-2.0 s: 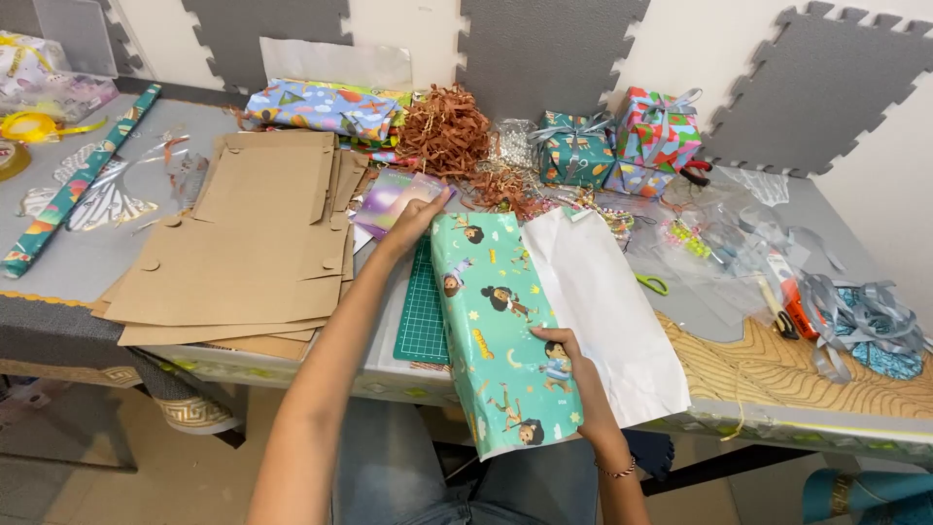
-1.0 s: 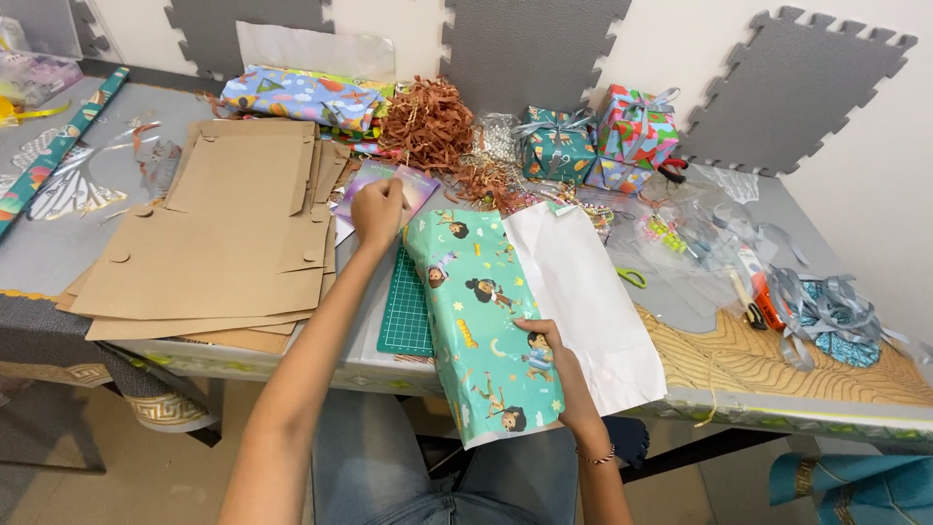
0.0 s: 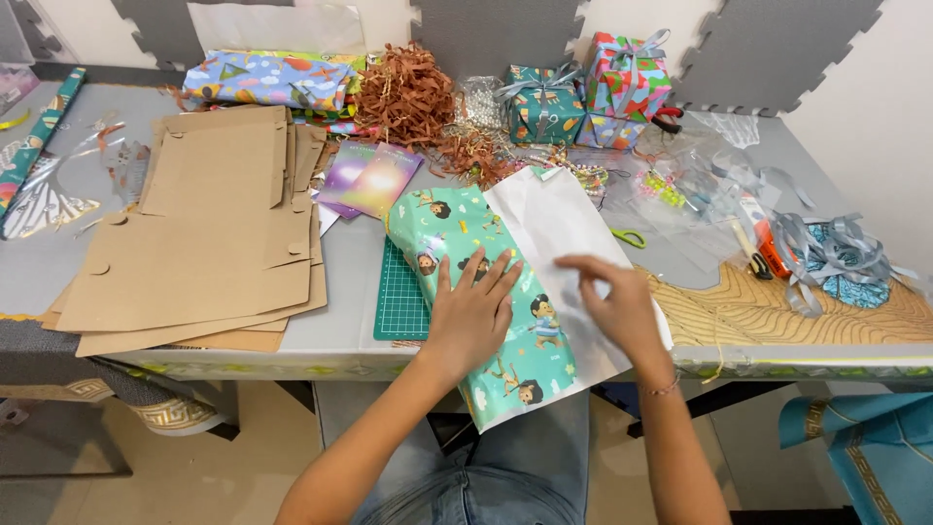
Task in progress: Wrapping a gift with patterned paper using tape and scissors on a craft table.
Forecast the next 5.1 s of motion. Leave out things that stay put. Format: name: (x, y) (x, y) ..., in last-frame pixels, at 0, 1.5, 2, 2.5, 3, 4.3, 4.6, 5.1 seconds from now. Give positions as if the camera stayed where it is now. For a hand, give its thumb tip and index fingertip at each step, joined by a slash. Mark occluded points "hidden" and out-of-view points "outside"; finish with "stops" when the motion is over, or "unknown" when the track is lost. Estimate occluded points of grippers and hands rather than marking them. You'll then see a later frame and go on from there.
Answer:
mint green cartoon wrapping paper: (507, 299) (507, 294) (506, 290) (509, 286) (508, 289) (474, 301) (487, 302) (484, 305)
left hand: (506, 296)/(520, 266) (508, 294)/(519, 265) (511, 292)/(520, 263) (522, 288)/(526, 261) (525, 278)/(523, 252) (430, 217)/(407, 202) (488, 160)/(455, 183) (475, 171)/(466, 182)
right hand: (580, 283)/(552, 255) (530, 144)/(535, 138) (528, 201)/(541, 211) (519, 182)/(520, 198) (559, 213)/(525, 213) (445, 274)/(460, 229) stops

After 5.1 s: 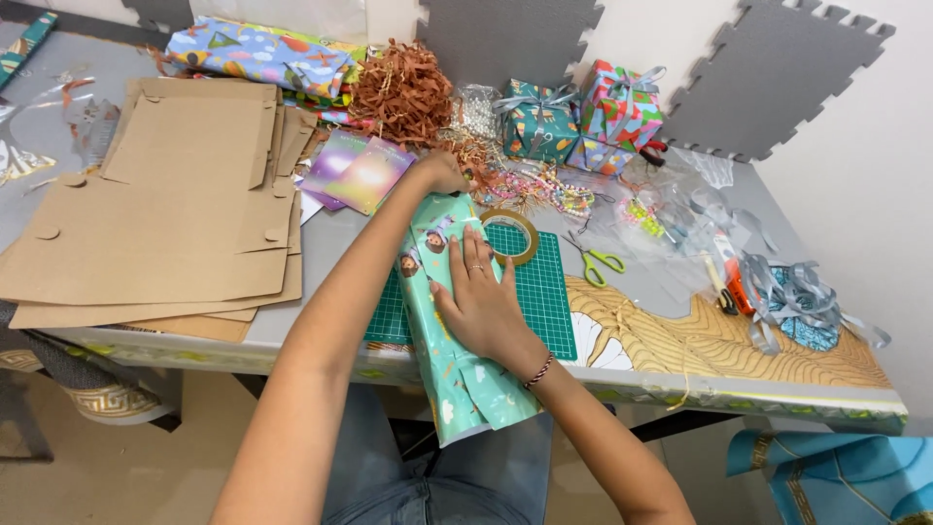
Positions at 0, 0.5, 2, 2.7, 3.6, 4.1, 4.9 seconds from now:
mint green cartoon wrapping paper: (464, 318) (465, 319) (451, 313) (464, 314) (461, 313) (439, 302) (451, 277)
roll of clear yellowish tape: (507, 238) (507, 238) (507, 238) (507, 238) (507, 238) (507, 238) (555, 230)
green-handled scissors: (592, 260) (592, 260) (592, 260) (592, 260) (603, 261) (610, 263) (585, 246)
left hand: (467, 182)/(456, 191) (475, 188)/(457, 192) (431, 291)/(415, 244) (448, 309)/(413, 245) (441, 307)/(421, 241) (415, 292)/(400, 231) (431, 260)/(416, 202)
right hand: (431, 283)/(450, 239) (430, 282)/(444, 239) (433, 282)/(438, 241) (637, 279)/(605, 270) (612, 276)/(624, 267) (618, 277)/(628, 269) (568, 235)/(568, 233)

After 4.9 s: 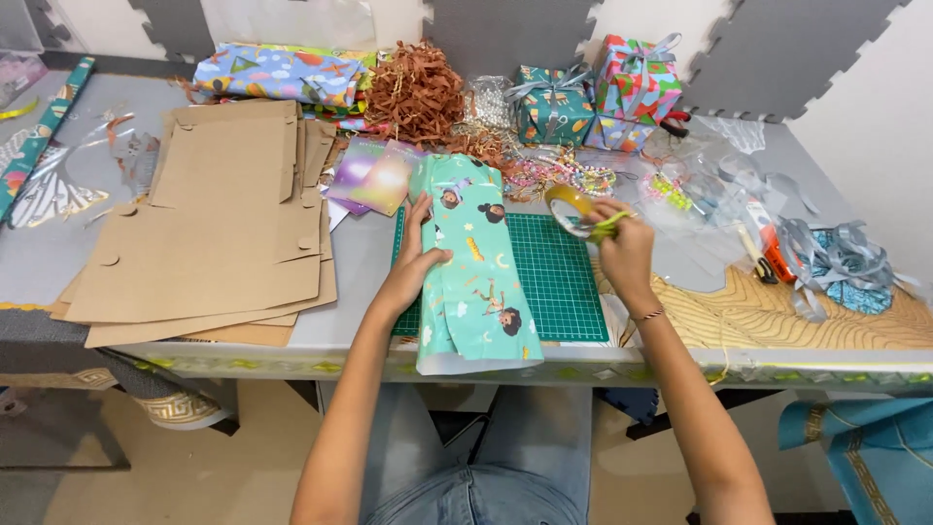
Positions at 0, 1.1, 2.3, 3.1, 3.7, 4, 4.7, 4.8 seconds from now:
roll of clear yellowish tape: (573, 211) (479, 177) (485, 145) (478, 153) stops
green-handled scissors: (605, 225) (565, 212) (572, 158) (567, 164) stops
left hand: (452, 251)/(433, 196) (434, 166)/(440, 156) (465, 182)/(472, 162) (466, 191)/(466, 178) (463, 192)/(465, 182) (464, 195)/(462, 184) stops
right hand: (587, 216)/(587, 214) (503, 202)/(509, 167) (518, 146)/(489, 136) (511, 155)/(486, 146) stops

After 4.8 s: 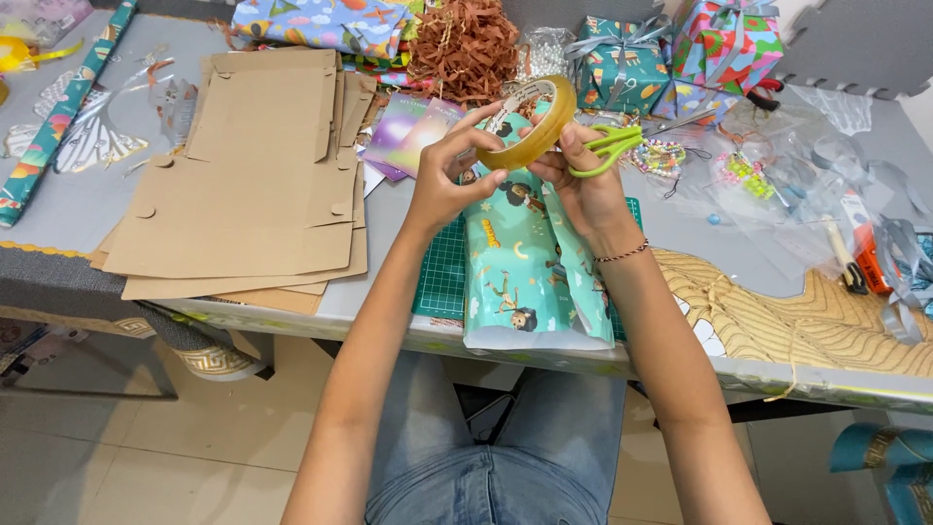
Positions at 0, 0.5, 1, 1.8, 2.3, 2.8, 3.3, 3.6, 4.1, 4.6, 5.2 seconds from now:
roll of clear yellowish tape: (526, 122) (542, 106) (539, 101) (536, 104) (533, 107) (529, 108) (524, 113) (527, 111) (529, 110) (522, 110) (535, 107)
green-handled scissors: (627, 139) (634, 143) (611, 159) (607, 161) (593, 171) (592, 173) (599, 173) (600, 172) (591, 178) stops
left hand: (512, 175)/(505, 155) (514, 148)/(494, 145) (491, 144)/(493, 151) (483, 149)/(487, 152) (484, 148)/(485, 151) (482, 149)/(485, 155) (478, 156)/(482, 166) (483, 157)/(481, 167) (484, 152)/(485, 159) (488, 170)/(488, 179) (480, 157)/(481, 180)
right hand: (566, 130)/(537, 118) (579, 121)/(555, 104) (544, 130)/(533, 108) (543, 138)/(533, 118) (524, 145)/(518, 125) (531, 146)/(523, 125) (534, 147)/(525, 128) (538, 145)/(529, 126) (532, 146)/(527, 126) (529, 149)/(523, 134) (534, 145)/(530, 131)

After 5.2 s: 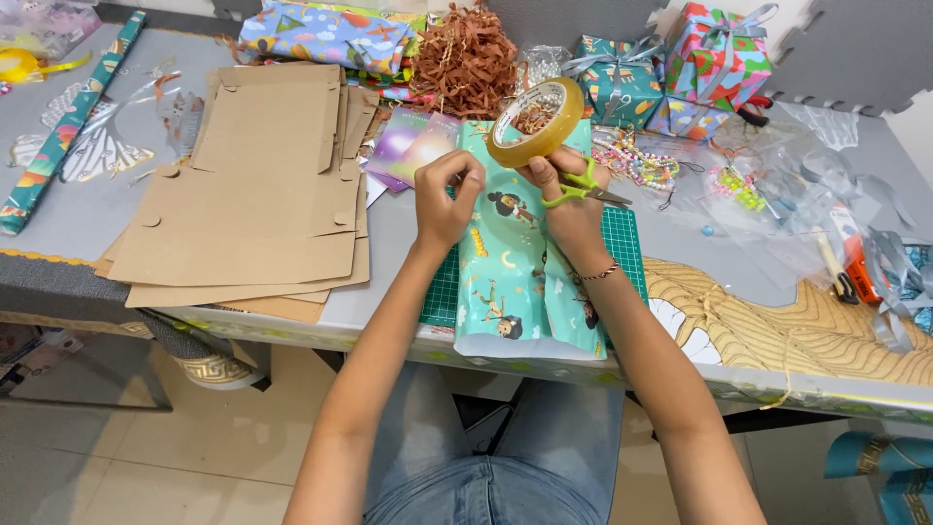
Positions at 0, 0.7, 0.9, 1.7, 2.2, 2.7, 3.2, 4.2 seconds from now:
roll of clear yellowish tape: (535, 121) (566, 136) (571, 135) (547, 168) (567, 160) (538, 173) (545, 167) (575, 181)
green-handled scissors: (589, 190) (640, 135) (639, 137) (648, 148) (658, 147) (620, 173) (624, 171) (636, 157)
left hand: (481, 168)/(483, 191) (555, 165)/(570, 141) (558, 165)/(564, 158) (564, 127)/(574, 99) (582, 98)/(566, 46) (567, 104)/(556, 47) (582, 106)/(573, 53) (604, 125)/(598, 80)
right hand: (534, 157)/(530, 144) (582, 130)/(563, 131) (589, 126)/(563, 129) (606, 176)/(592, 158) (605, 161)/(593, 159) (581, 189)/(571, 187) (593, 204)/(671, 202) (636, 185)/(669, 218)

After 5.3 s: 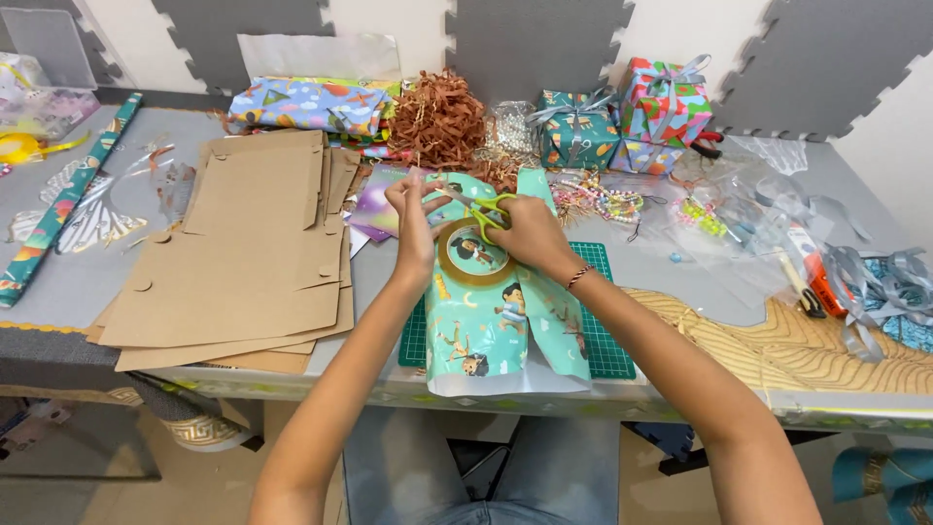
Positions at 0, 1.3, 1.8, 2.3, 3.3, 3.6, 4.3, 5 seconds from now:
mint green cartoon wrapping paper: (503, 292) (527, 290) (519, 285) (520, 287) (516, 287) (517, 286) (519, 281) (498, 283)
roll of clear yellowish tape: (475, 252) (669, 276) stops
green-handled scissors: (481, 210) (709, 253) (720, 245) (706, 266) stops
left hand: (413, 174)/(416, 182) (452, 349)/(482, 296) (452, 256)/(480, 252) (455, 269)/(482, 254) (487, 274)/(510, 265) (489, 278)/(508, 269) (488, 278)/(504, 270) (485, 277)/(496, 272)
right hand: (484, 236)/(503, 230) (692, 275)/(716, 250) (715, 262)/(732, 237) (707, 229)/(713, 233) (526, 244)/(524, 254) (531, 260)/(531, 263) (601, 212)/(612, 224) (474, 195)/(483, 227)

